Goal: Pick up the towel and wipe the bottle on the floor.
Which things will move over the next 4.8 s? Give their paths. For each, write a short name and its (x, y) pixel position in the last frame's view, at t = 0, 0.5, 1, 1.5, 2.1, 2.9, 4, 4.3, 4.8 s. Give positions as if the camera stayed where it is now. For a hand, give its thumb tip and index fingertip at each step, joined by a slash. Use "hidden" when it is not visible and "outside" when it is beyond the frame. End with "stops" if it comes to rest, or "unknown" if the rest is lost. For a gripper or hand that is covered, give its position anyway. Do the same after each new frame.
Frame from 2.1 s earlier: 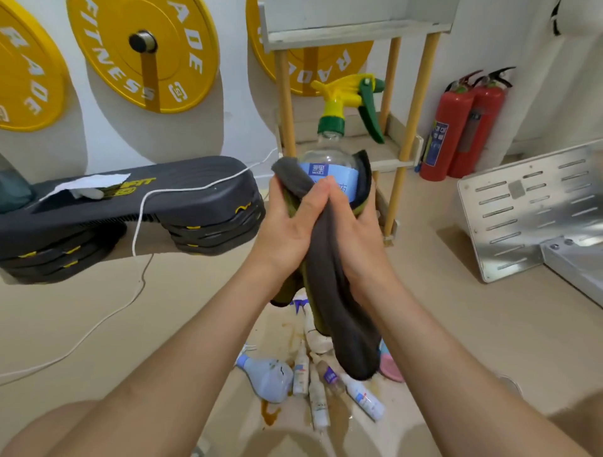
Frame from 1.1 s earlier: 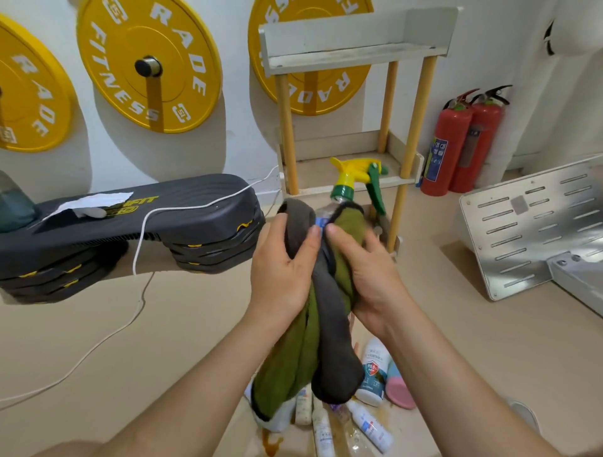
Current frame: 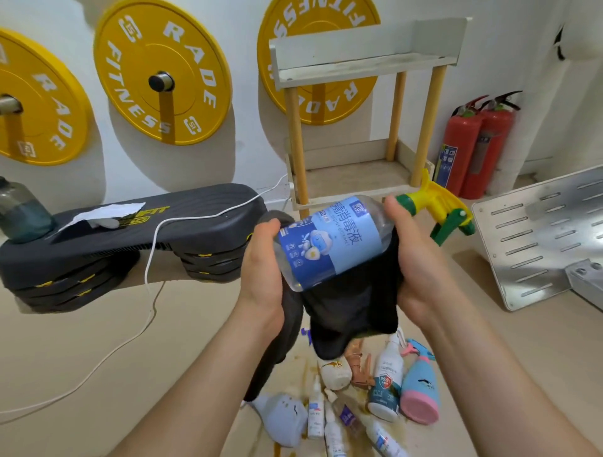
clear spray bottle with yellow-green trigger: (344, 237) (377, 241) (387, 242) (362, 258) (383, 242) (321, 246) (272, 346) (279, 318) (277, 311)
green and gray towel: (334, 306) (353, 351) (295, 260) (323, 336) (334, 309) (281, 374) (267, 313) (246, 320) (274, 374)
left hand: (281, 221)/(304, 230) (324, 247)/(349, 252) (320, 206)/(314, 215) (284, 212)/(318, 228) (320, 243)/(323, 229) (268, 277)/(284, 285) (288, 306)/(260, 259) (264, 289)/(269, 298) (233, 301)/(265, 308)
right hand: (380, 195)/(356, 211) (406, 183)/(404, 187) (421, 203)/(390, 205) (382, 220)/(364, 225) (407, 213)/(395, 217) (336, 199)/(331, 210) (284, 268)/(279, 270) (275, 257)/(273, 265) (295, 260)/(291, 268)

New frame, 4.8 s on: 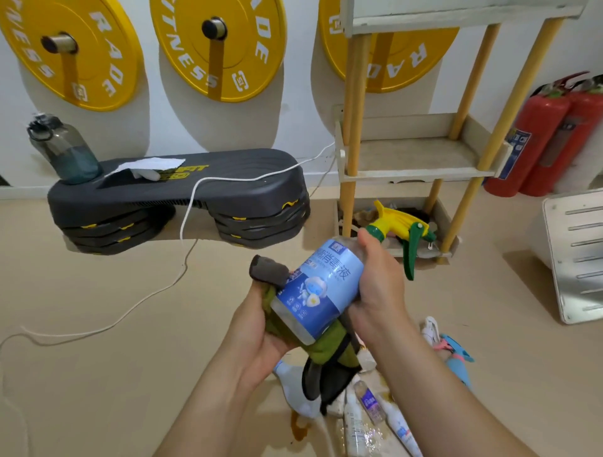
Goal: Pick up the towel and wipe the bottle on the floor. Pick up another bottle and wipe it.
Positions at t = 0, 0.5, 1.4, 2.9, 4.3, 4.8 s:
clear spray bottle with yellow-green trigger: (325, 283) (338, 317) (380, 343) (301, 256) (236, 304) (239, 313)
green and gray towel: (320, 349) (303, 272) (385, 298) (313, 351) (325, 295) (364, 325)
left hand: (284, 264)/(314, 277) (320, 272)/(322, 250) (380, 364)/(355, 292) (319, 273)/(293, 240) (243, 328)/(224, 314) (276, 381)/(277, 389)
right hand: (352, 230)/(346, 238) (341, 256)/(321, 261) (374, 257)/(353, 256) (338, 313)/(330, 292) (323, 283)/(317, 271) (362, 304)/(362, 301)

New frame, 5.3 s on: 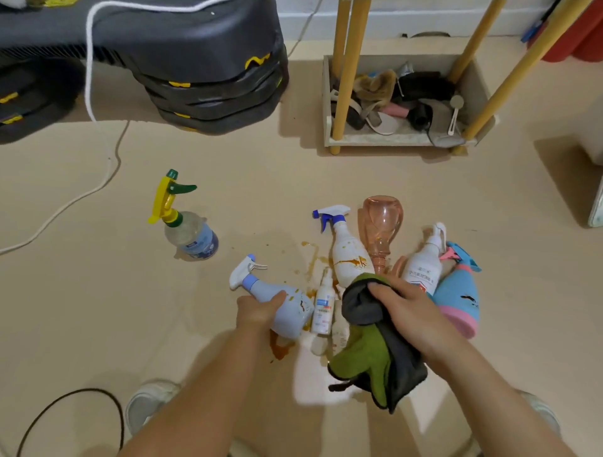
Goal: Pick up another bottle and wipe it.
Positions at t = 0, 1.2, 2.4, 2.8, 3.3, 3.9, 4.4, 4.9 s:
green and gray towel: (375, 344) outside hidden hidden hidden hidden hidden hidden
pale blue spray bottle with white trigger: (281, 304) (368, 146) (430, 12) outside outside hidden outside (570, 50)
left hand: (285, 290)/(259, 301) (522, 123)/(475, 50) unknown

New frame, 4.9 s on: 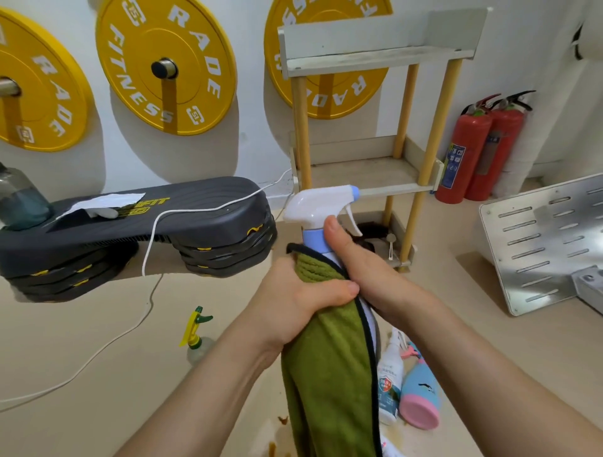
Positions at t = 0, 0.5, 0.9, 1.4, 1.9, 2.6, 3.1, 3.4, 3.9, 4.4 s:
green and gray towel: (332, 353) (284, 366) (216, 316) (272, 335) (264, 360) (313, 348) (367, 286) (323, 340) (267, 304) (326, 332)
pale blue spray bottle with white trigger: (330, 259) (320, 258) (335, 271) (343, 263) (322, 334) (342, 261) (310, 241) (351, 263) (352, 260) (355, 253)
left hand: (354, 292)/(357, 275) (336, 295)/(310, 300) (299, 288)/(289, 285) (253, 296)/(244, 298) (304, 294)/(324, 271) (304, 252)/(297, 234) (363, 299)/(364, 261) (304, 238)/(305, 232) (303, 230)/(289, 207) (313, 234)/(307, 198)
right hand: (313, 221)/(289, 247) (292, 272)/(299, 258) (309, 226)/(322, 249) (390, 203)/(393, 226) (321, 249)/(312, 253) (409, 205)/(391, 219) (354, 228)/(333, 264) (374, 217)/(346, 235) (364, 225)/(352, 225) (366, 219)/(340, 226)

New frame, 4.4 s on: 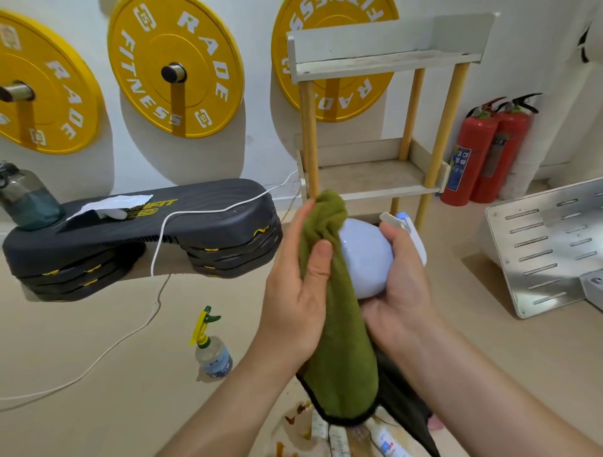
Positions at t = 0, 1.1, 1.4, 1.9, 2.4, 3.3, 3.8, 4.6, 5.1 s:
green and gray towel: (341, 330) (290, 347) (292, 318) (284, 301) (301, 298) (346, 335) (284, 310) (291, 226) (285, 209)
pale blue spray bottle with white trigger: (366, 254) (348, 276) (359, 275) (356, 272) (383, 257) (351, 232) (313, 268) (304, 283) (310, 285)
left hand: (328, 235)/(321, 200) (314, 225)/(347, 251) (306, 228)/(322, 226) (314, 232)/(304, 229) (307, 282)/(298, 303) (331, 245)/(335, 225) (279, 224)/(293, 236) (294, 197)/(301, 215) (295, 188)/(306, 196)
right hand: (376, 221)/(350, 228) (329, 249)/(331, 224) (342, 253)/(335, 228) (343, 250)/(332, 220) (387, 224)/(354, 207) (335, 218)/(333, 238) (272, 262)/(295, 238) (315, 230)/(315, 210) (315, 231)/(310, 270)

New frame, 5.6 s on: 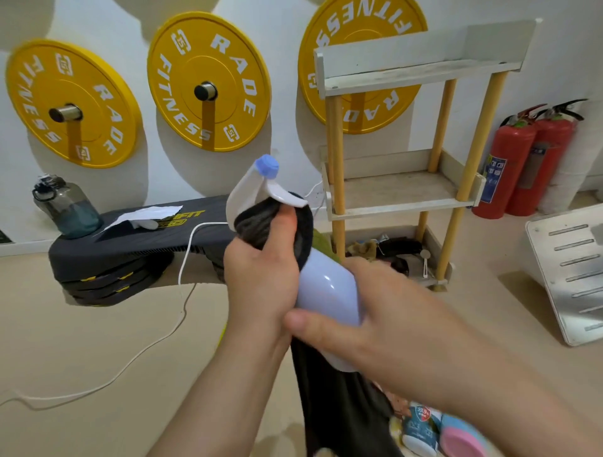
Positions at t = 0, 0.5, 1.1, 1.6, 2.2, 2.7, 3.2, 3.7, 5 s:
green and gray towel: (320, 367) (264, 273) (261, 321) (263, 343) (266, 343) (277, 255) (281, 299) (291, 339) (356, 378)
pale blue spray bottle with white trigger: (325, 292) (327, 315) (375, 272) (329, 318) (350, 341) (319, 341) (348, 285) (332, 284) (361, 259)
left hand: (289, 199)/(300, 226) (272, 195)/(276, 201) (219, 194)/(233, 233) (245, 194)/(247, 241) (275, 209)/(277, 225) (247, 204)/(255, 200) (271, 217)/(287, 220) (276, 210)/(288, 227) (376, 267)/(343, 222)
right hand: (282, 307)/(318, 281) (324, 278)/(318, 312) (377, 252)/(372, 253) (328, 320)/(329, 290) (404, 295)/(344, 311) (326, 377)/(313, 329) (323, 344)/(358, 259) (304, 349)/(349, 265) (373, 245)/(350, 256)

